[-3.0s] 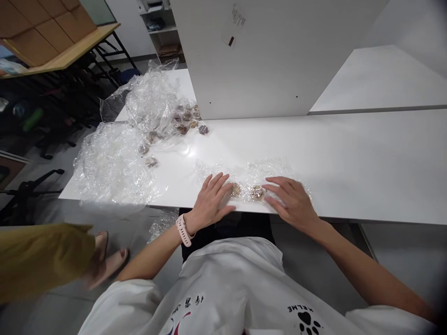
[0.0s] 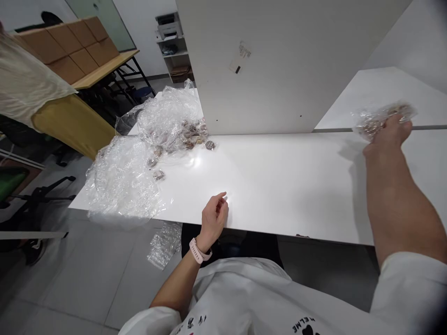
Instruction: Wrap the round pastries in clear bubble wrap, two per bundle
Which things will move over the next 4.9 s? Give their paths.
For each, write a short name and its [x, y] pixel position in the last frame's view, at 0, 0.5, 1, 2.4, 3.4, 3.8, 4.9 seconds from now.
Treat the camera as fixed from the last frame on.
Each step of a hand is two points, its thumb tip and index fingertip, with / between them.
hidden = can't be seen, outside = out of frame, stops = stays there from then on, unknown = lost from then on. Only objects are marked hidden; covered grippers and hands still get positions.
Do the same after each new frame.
clear bubble wrap sheet: [381, 121] [354, 129] [354, 129] hidden hidden hidden hidden
clear bubble wrap sheet: hidden hidden [175, 149] [261, 201] [256, 200] stops
brown pastry in packet: hidden hidden hidden hidden [198, 141] [198, 142] [250, 192]
left hand: [225, 202]/[227, 194] [197, 155]/[194, 151] [182, 149]/[182, 152] [242, 232]/[245, 194] [187, 147]/[194, 143] [192, 149]/[198, 147] [212, 231]/[231, 221]
right hand: [397, 110]/[382, 97] [378, 132]/[388, 133] [292, 164]/[289, 160] [285, 201]/[282, 183] [211, 148]/[206, 148] [228, 181]/[222, 178] [310, 247]/[290, 232]

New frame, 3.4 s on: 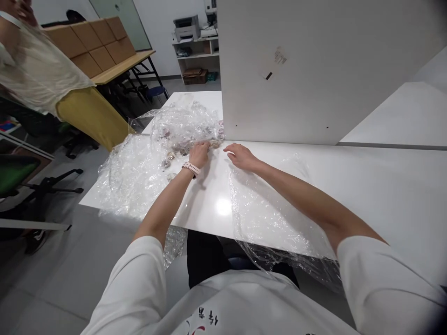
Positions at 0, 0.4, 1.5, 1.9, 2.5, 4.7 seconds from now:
clear bubble wrap sheet: [279, 214] [279, 214] [279, 214] [282, 203] [279, 196] [275, 198]
round dark striped pastry: [228, 151] [228, 151] [228, 151] [228, 151] [228, 151] [259, 195]
brown pastry in packet: [215, 145] [215, 146] [276, 206] [276, 206] [276, 206] hidden
left hand: [204, 151]/[211, 147] [209, 153]/[214, 152] [230, 244]/[254, 236] [248, 211]/[245, 219] [270, 247]/[274, 210] [265, 184]/[253, 178]
right hand: [230, 154]/[224, 153] [251, 191]/[242, 187] [341, 273]/[320, 255] [319, 236]/[312, 233] [283, 244]/[281, 208] [256, 214]/[262, 190]

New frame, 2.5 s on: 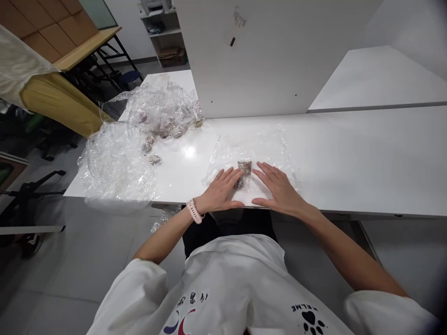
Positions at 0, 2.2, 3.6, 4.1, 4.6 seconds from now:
clear bubble wrap sheet: [250, 163] [248, 166] hidden hidden [320, 96]
round dark striped pastry: [238, 182] [235, 166] hidden hidden [317, 94]
left hand: [244, 206]/[246, 175] [237, 154]/[228, 151] [184, 120]/[182, 113] [172, 104]/[173, 112] [146, 117]/[161, 125]
right hand: [254, 202]/[252, 173] [233, 183]/[237, 162] unknown

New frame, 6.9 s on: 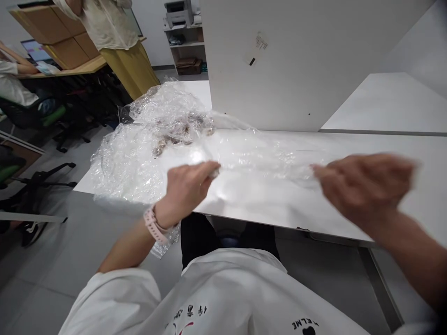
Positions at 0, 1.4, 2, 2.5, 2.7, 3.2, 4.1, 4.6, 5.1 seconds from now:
clear bubble wrap sheet: [262, 160] [267, 186] [267, 186] [267, 186] [267, 186] [265, 191] [255, 178] [257, 181] [252, 186]
round pale yellow pastry: hidden hidden hidden [264, 195] [260, 199] [260, 199] [254, 187] [250, 189] [252, 185]
left hand: [218, 176]/[220, 175] [212, 133]/[208, 127] [213, 146]/[215, 145] [262, 203]/[270, 191] [247, 216]/[250, 205] [234, 222]/[235, 222] [232, 177]/[231, 178] [239, 193]/[243, 185] [234, 194]/[241, 182]
right hand: [302, 189]/[292, 194] [265, 195]/[264, 178] [264, 195]/[264, 179] [268, 193]/[266, 178] [279, 198]/[276, 191] [283, 229]/[282, 233] [277, 174]/[276, 172] [255, 195]/[248, 186] [257, 186]/[258, 179]

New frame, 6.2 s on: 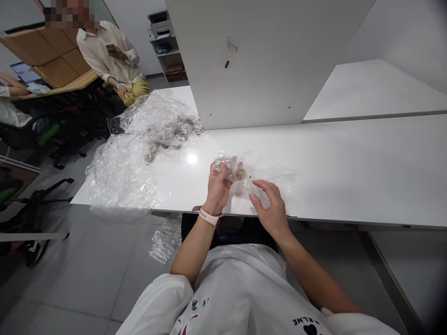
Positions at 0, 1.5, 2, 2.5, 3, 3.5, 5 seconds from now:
clear bubble wrap sheet: [241, 173] [319, 114] [319, 114] [319, 114] hidden hidden hidden
clear bubble wrap sheet: hidden hidden hidden [192, 157] [215, 174] [231, 157] [236, 179]
round pale yellow pastry: [239, 172] [313, 116] [313, 116] hidden hidden hidden hidden
left hand: [230, 162]/[228, 159] [208, 154]/[213, 148] [163, 137]/[169, 132] [225, 169]/[223, 175] [195, 166]/[197, 161] [126, 129]/[120, 134] [183, 146]/[180, 138]

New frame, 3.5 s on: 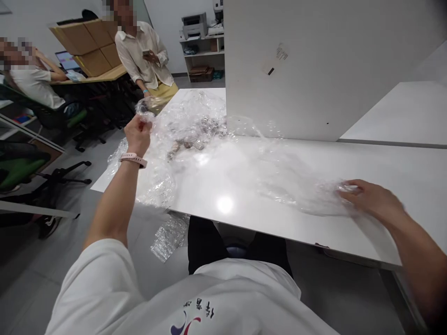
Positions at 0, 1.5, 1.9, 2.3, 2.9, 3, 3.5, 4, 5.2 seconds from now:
clear bubble wrap sheet: [258, 167] [262, 193] [262, 193] [262, 193] [262, 193] [262, 193] [262, 193] [269, 181] [265, 188]
round pale pastry: hidden hidden [209, 142] [241, 184] [242, 190] [242, 191] [242, 195] hidden hidden
round dark pastry: hidden hidden [224, 135] [227, 135] [232, 134] [246, 130] [270, 203] [268, 196] [263, 192]
left hand: [156, 124]/[150, 128] [205, 147]/[203, 139] [210, 128]/[207, 128] [247, 190]/[253, 178] [249, 205]/[255, 195] [246, 203]/[253, 196] [257, 242]/[261, 216] [246, 177]/[245, 180] [240, 190]/[243, 184]
right hand: [335, 189]/[349, 184] [260, 193]/[253, 188] [226, 140]/[227, 140] [221, 142]/[222, 142] [235, 139]/[233, 134] [248, 140]/[246, 126] [282, 233]/[279, 209] [281, 178]/[282, 182] [272, 185]/[271, 181]

